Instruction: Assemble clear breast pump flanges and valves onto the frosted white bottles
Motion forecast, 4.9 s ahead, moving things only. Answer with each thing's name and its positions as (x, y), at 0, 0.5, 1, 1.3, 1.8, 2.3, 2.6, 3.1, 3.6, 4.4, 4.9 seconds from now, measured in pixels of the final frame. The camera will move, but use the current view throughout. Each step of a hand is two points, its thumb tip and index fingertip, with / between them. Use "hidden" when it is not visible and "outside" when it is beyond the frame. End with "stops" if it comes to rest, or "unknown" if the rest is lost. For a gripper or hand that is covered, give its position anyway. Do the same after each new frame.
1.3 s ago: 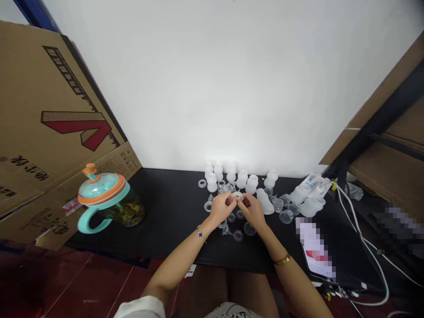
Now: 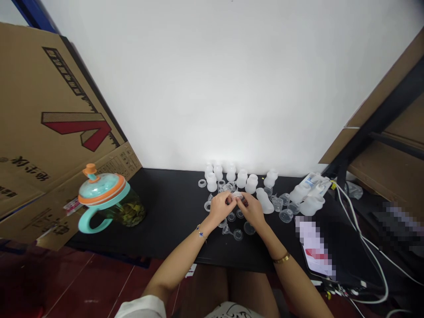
left hand: (234, 198)/(231, 203) (234, 198)/(231, 204) (234, 199)/(231, 205) (234, 198)/(230, 205) (232, 195)/(229, 203) (234, 194)/(233, 196) (235, 196)/(235, 195) (234, 196)/(235, 193) (233, 198)/(235, 196) (235, 199)/(234, 199) (235, 199)/(234, 200)

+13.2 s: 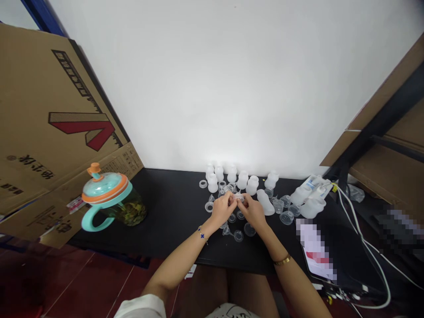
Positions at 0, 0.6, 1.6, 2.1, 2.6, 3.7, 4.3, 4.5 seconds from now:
right hand: (238, 200)/(240, 199) (238, 200)/(239, 199) (238, 200)/(239, 200) (237, 199)/(239, 200) (238, 199)/(239, 199) (238, 199)/(239, 192) stops

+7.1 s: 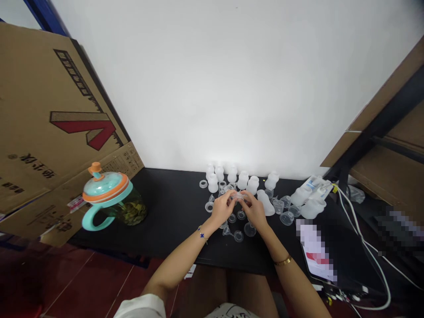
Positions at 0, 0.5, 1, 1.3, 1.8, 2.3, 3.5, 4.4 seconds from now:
right hand: (240, 199)/(239, 193) (239, 199)/(240, 193) (237, 200)/(238, 192) (238, 200)/(238, 191) (238, 199)/(238, 193) (241, 195)/(241, 194) (241, 196)/(238, 202) (240, 196)/(238, 205)

